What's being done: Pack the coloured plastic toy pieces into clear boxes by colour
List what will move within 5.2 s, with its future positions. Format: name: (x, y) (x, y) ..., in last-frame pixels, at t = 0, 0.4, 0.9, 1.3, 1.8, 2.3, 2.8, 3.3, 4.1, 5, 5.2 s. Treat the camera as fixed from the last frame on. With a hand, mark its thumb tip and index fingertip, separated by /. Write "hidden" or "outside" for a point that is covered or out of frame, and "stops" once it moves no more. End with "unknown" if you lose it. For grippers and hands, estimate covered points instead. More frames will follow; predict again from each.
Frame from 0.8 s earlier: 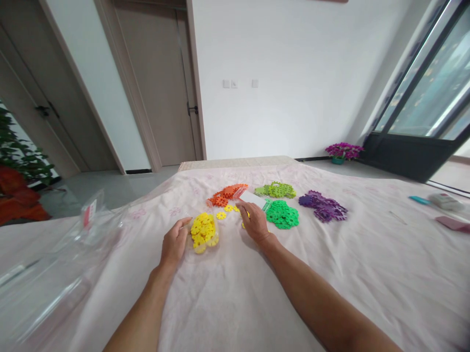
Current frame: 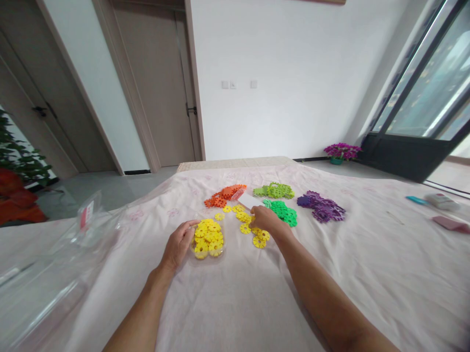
yellow flower-shaped piece: hidden hidden hidden hidden (237, 213) (226, 211) hidden hidden hidden hidden hidden
yellow flower-shaped piece: hidden hidden hidden hidden hidden hidden (247, 220) (245, 220) (231, 210) hidden hidden
yellow flower-shaped piece: (245, 229) (245, 229) (245, 229) (245, 229) (245, 229) (245, 229) (245, 229) (245, 229) (245, 229) (234, 235) (233, 236)
right hand: (251, 227)/(251, 215) (250, 219)/(244, 212) (237, 214)/(232, 211) (241, 219)/(244, 217) (243, 218)/(240, 211) (229, 211)/(226, 207) (241, 231)/(243, 210) (245, 232)/(244, 219) (228, 219)/(234, 219) (239, 240)/(239, 231) (238, 236)/(238, 229)

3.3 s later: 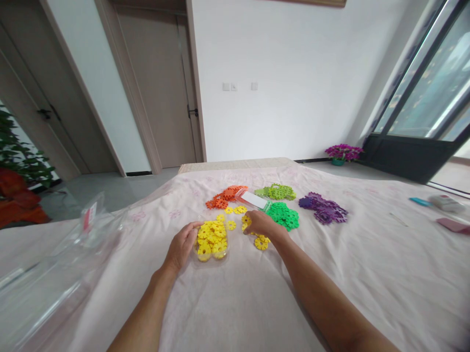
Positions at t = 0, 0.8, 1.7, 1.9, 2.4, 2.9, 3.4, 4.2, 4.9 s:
yellow flower-shaped piece: (247, 221) (233, 211) hidden hidden hidden hidden hidden hidden hidden
yellow flower-shaped piece: (245, 232) (245, 232) (236, 237) (236, 237) (230, 223) (221, 222) hidden hidden hidden
right hand: (246, 233)/(245, 220) (230, 220)/(235, 221) (240, 242)/(241, 232) (239, 238)/(240, 231) (236, 214)/(237, 216) (230, 217)/(229, 217) (240, 224)/(237, 220) (236, 223)/(236, 226) (237, 222)/(235, 225)

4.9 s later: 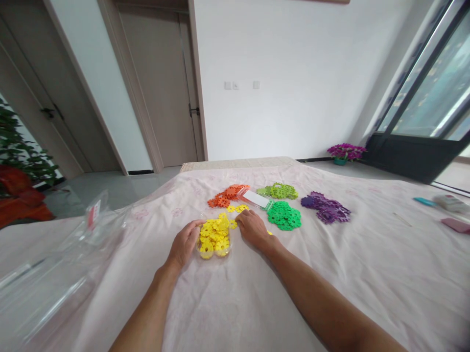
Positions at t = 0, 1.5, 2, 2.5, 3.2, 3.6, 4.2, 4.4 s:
yellow flower-shaped piece: (233, 224) (236, 219) (222, 218) hidden hidden hidden hidden hidden
left hand: (198, 229)/(204, 222) (198, 228)/(204, 221) (198, 228)/(205, 220) (196, 230)/(204, 224) (188, 230)/(194, 228) (188, 228)/(196, 226) stops
right hand: (239, 220)/(237, 223) (234, 219)/(233, 220) (225, 221)/(223, 220) (226, 220)/(219, 218) (229, 229)/(225, 229) (229, 231)/(226, 233) (230, 229)/(228, 233) (233, 227)/(232, 231)

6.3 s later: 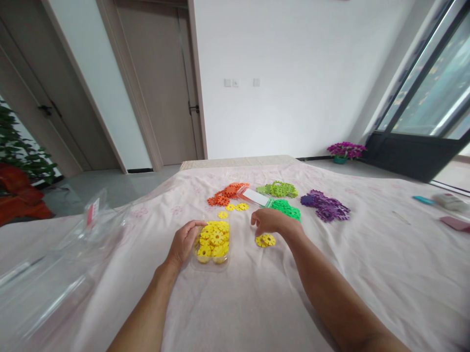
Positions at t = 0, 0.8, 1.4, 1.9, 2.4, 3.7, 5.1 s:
yellow flower-shaped piece: (242, 206) (242, 206) (242, 206) (242, 206) hidden (229, 207) hidden
right hand: (259, 237)/(253, 226) (255, 241)/(254, 233) (235, 213)/(233, 212) (233, 222)/(235, 207) (234, 211)/(235, 210) (235, 212)/(229, 204) (224, 219)/(219, 215)

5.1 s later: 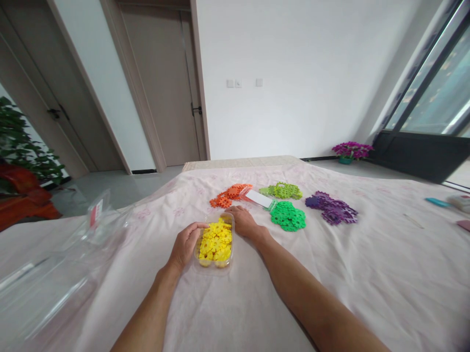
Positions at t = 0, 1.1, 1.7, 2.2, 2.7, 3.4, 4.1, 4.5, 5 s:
clear plastic box: (216, 244) (216, 245) (217, 246) (207, 231) stops
clear lid with red and white label: (259, 198) (259, 198) (259, 198) (259, 198) (256, 196) (257, 196) (257, 195) (259, 192) (252, 190)
left hand: (199, 230)/(207, 225) (200, 229)/(207, 225) (202, 231)/(206, 222) (188, 226)/(182, 217) (188, 224)/(187, 218) (187, 227)/(192, 232) (187, 226)/(192, 228) stops
right hand: (227, 221)/(221, 217) (240, 200)/(239, 202) (233, 206)/(231, 212) (238, 209)/(234, 207) (261, 208)/(260, 207) (262, 207)/(260, 205) (260, 208)/(261, 199) (266, 201)/(263, 198) (268, 186)/(265, 183)

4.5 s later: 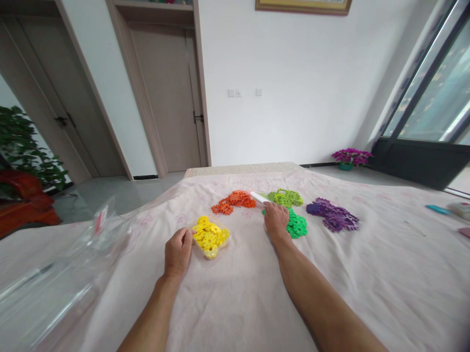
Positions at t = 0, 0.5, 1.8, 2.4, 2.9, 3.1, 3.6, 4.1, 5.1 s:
clear plastic box: (210, 239) (210, 239) (208, 241) (209, 241) (209, 240) (208, 240) (208, 240) (207, 241) (197, 208)
clear lid with red and white label: (260, 198) (253, 197) (208, 233) (208, 235) (208, 233) (207, 233) (208, 232) (207, 234) (196, 203)
left hand: (190, 232)/(194, 234) (190, 231)/(195, 234) (185, 226)/(186, 221) (187, 226)/(186, 222) (188, 224)/(187, 222) (188, 223)/(188, 222) (190, 223)/(189, 223) (190, 221)/(189, 223) (197, 213)/(200, 207)
right hand: (267, 208)/(264, 205) (269, 193)/(266, 190) (229, 223)/(224, 222) (225, 226)/(223, 229) (223, 225)/(224, 232) (224, 228)/(220, 232) (223, 230)/(219, 231) (223, 230)/(218, 230) (225, 227)/(222, 220)

